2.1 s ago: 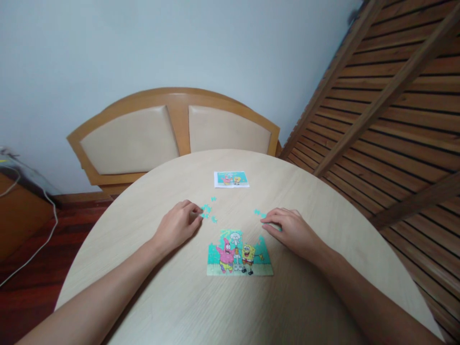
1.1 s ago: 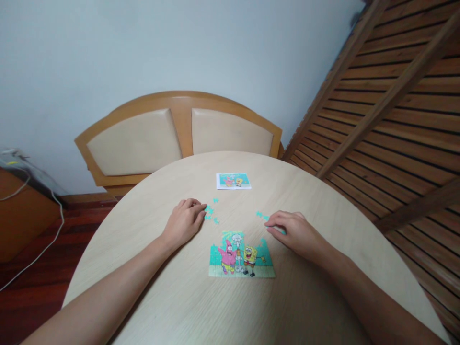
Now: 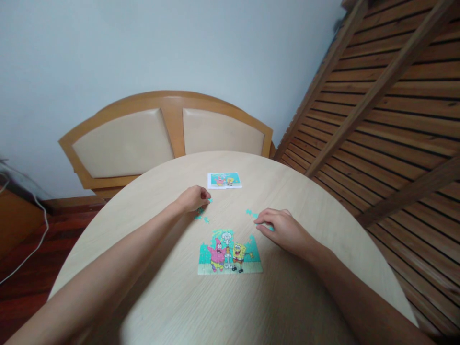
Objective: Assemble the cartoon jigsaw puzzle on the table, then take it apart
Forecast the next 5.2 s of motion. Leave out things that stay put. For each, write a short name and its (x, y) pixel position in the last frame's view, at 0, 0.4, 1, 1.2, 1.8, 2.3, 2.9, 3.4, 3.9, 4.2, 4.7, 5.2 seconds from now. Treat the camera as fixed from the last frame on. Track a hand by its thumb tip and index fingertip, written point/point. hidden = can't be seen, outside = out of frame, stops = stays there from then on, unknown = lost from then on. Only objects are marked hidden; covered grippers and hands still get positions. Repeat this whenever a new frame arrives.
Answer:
turquoise jigsaw piece: (209, 200) (216, 204) (242, 222) (244, 222) (249, 224) (251, 230) (252, 226) (258, 224) (260, 226) (260, 226) (250, 225) (218, 229)
left hand: (207, 202)/(208, 201) (214, 205)/(214, 204) (244, 226)/(242, 224) (243, 224)/(241, 220) (248, 225)/(246, 221) (268, 298)/(264, 283) (267, 292)/(263, 278) (267, 292)/(266, 274) (266, 294)/(264, 280) (266, 293)/(266, 277) (253, 269)/(254, 268) (214, 228)/(214, 234)
right hand: (258, 226)/(255, 226) (263, 226)/(254, 221) (246, 225)/(240, 219) (246, 229)/(239, 219) (251, 230)/(246, 227) (251, 231)/(249, 232) (254, 225)/(252, 227) (261, 226)/(257, 223) (260, 229)/(261, 223) (261, 229)/(263, 224) (252, 225)/(248, 224) (235, 231)/(233, 227)

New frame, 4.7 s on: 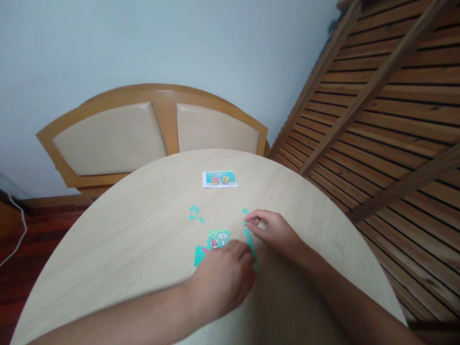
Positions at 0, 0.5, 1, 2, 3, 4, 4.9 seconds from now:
turquoise jigsaw piece: (247, 224) (210, 231) (194, 226) (188, 229) stops
left hand: (250, 269)/(250, 268) (210, 228)/(209, 235) (194, 223)/(187, 231) (189, 219)/(187, 218) (187, 218)/(187, 217) (189, 218)/(189, 216) (193, 228)/(193, 228)
right hand: (249, 224)/(244, 223) (231, 231)/(230, 227) (276, 213)/(275, 213) (256, 218)/(251, 215) (272, 212)/(269, 211) (268, 231)/(270, 231) (262, 220)/(260, 220)

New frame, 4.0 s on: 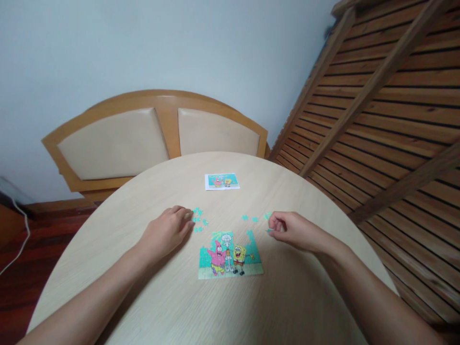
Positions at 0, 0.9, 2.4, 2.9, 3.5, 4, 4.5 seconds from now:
turquoise and yellow jigsaw piece: (206, 222) (206, 222) (206, 222) (206, 222) (205, 224) (201, 232) (203, 234)
left hand: (192, 220)/(192, 219) (196, 231)/(196, 230) (187, 231)/(190, 236) (204, 225)/(204, 219) (204, 225)/(204, 223) (203, 236)/(202, 234) (185, 234)/(187, 232)
right hand: (270, 232)/(272, 232) (264, 222)/(262, 222) (269, 223)/(264, 223) (271, 224)/(265, 224) (271, 229)/(268, 227) (273, 231)/(273, 230) (272, 231)/(277, 233)

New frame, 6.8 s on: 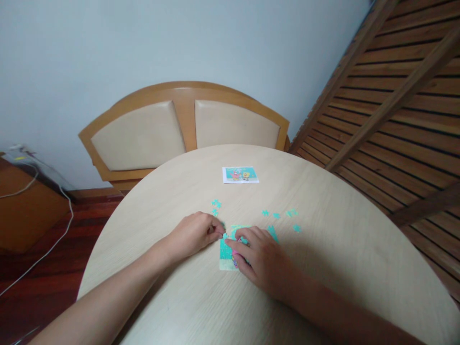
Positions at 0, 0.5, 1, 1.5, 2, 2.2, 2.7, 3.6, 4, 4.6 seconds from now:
turquoise jigsaw piece: (224, 236) (217, 232) (211, 232) stops
turquoise jigsaw piece: (276, 216) (276, 216) (276, 216) (276, 216) (276, 216) (276, 216) (277, 219) (273, 224) (279, 221) (271, 228)
left hand: (219, 235)/(220, 238) (212, 231)/(210, 235) (212, 216)/(208, 215) (211, 206)/(214, 203) (212, 207)/(213, 205) (212, 207)/(213, 205) (218, 212)/(221, 206) (248, 277)/(262, 254) (281, 323)/(285, 264) (286, 319)/(286, 261)
right hand: (235, 255)/(224, 243) (235, 256)/(225, 245) (235, 257)/(225, 246) (247, 243)/(243, 238) (277, 218)/(274, 214) (278, 220)/(274, 216) (278, 220)/(278, 219) (275, 224)/(269, 223) (282, 218)/(279, 220) (275, 232)/(273, 228)

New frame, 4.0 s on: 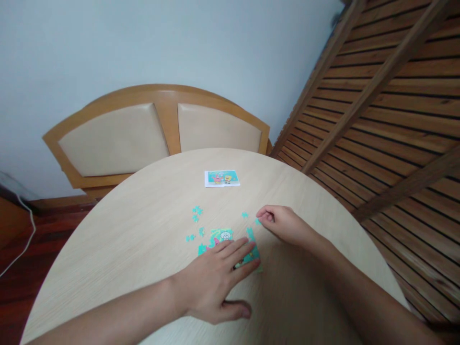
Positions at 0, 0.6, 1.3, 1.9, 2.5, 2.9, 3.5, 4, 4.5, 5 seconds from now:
partly assembled cartoon jigsaw puzzle: (227, 240) (227, 240) (227, 240) (227, 240) (227, 240) (227, 240) (233, 244) (219, 256) stops
turquoise jigsaw piece: (245, 215) (245, 215) (245, 215) (245, 215) (245, 215) (245, 215) (239, 221) (225, 226) (214, 232) (213, 239)
turquoise jigsaw piece: (258, 221) (250, 229) (250, 220) (251, 226) (250, 230) (251, 217) (247, 216) (244, 215) stops
left hand: (255, 323)/(261, 263) (261, 318)/(263, 261) (258, 315)/(263, 262) (258, 314)/(263, 262) (258, 313)/(263, 261) (257, 303)/(262, 260) (276, 338)/(272, 273) (224, 229)/(222, 234) (212, 228)/(211, 234) (211, 235)/(212, 239)
right hand: (261, 219)/(258, 221) (254, 233)/(252, 229) (259, 221)/(259, 216) (253, 226)/(252, 226) (253, 230)/(252, 233) (253, 219)/(253, 213) (241, 222)/(236, 218) (228, 228)/(223, 224) (222, 245)/(221, 243) (221, 257)/(216, 252)

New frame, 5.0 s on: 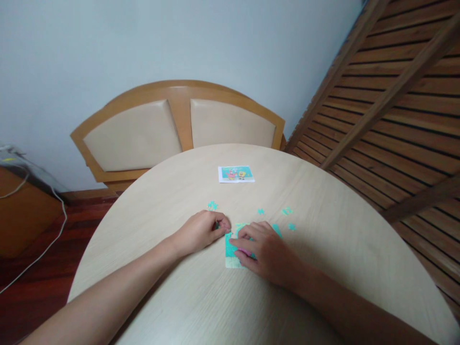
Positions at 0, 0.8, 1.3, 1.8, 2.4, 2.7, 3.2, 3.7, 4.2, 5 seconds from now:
turquoise and yellow jigsaw piece: (218, 227) (218, 227) (218, 226) (224, 229) (228, 221) (229, 221) (228, 229) stops
left hand: (227, 230)/(228, 235) (212, 218)/(208, 218) (216, 229)/(219, 226) (222, 229)/(220, 229) (229, 224)/(227, 218) (230, 225)/(229, 222) (231, 221)/(232, 229) (231, 223)/(232, 230) (228, 223)/(229, 226) (206, 215)/(206, 212)
right hand: (237, 253)/(232, 248) (239, 252)/(231, 243) (239, 252)/(231, 243) (238, 252)/(231, 243) (238, 252)/(234, 245) (238, 251)/(234, 246) (238, 251)/(233, 244) (238, 252)/(233, 245) (237, 252)/(228, 240) (300, 226)/(301, 225)

